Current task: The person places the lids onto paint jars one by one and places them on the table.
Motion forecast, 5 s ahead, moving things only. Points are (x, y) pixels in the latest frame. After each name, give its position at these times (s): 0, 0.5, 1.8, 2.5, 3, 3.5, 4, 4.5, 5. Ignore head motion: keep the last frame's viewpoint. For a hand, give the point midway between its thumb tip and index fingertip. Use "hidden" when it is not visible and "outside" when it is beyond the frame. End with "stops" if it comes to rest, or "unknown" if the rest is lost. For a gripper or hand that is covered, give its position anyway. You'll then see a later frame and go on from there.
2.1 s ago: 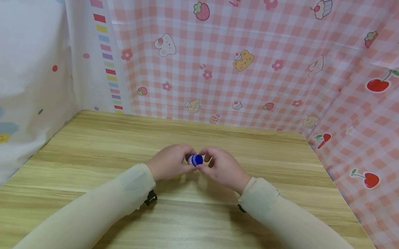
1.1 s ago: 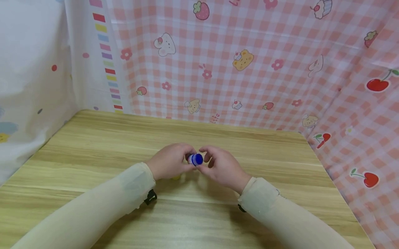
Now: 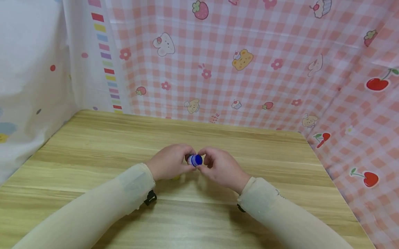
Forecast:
small blue paint jar with blue lid: (195, 160) (194, 160) (195, 161) (196, 161) (193, 159) (176, 151) (162, 146) (160, 149) (161, 150)
left hand: (196, 162) (195, 163) (195, 163) (196, 163) (193, 161) (180, 155) (167, 149) (164, 151) (165, 153)
right hand: (196, 161) (197, 162) (197, 160) (197, 163) (193, 159) (206, 151) (224, 144) (236, 141) (238, 141)

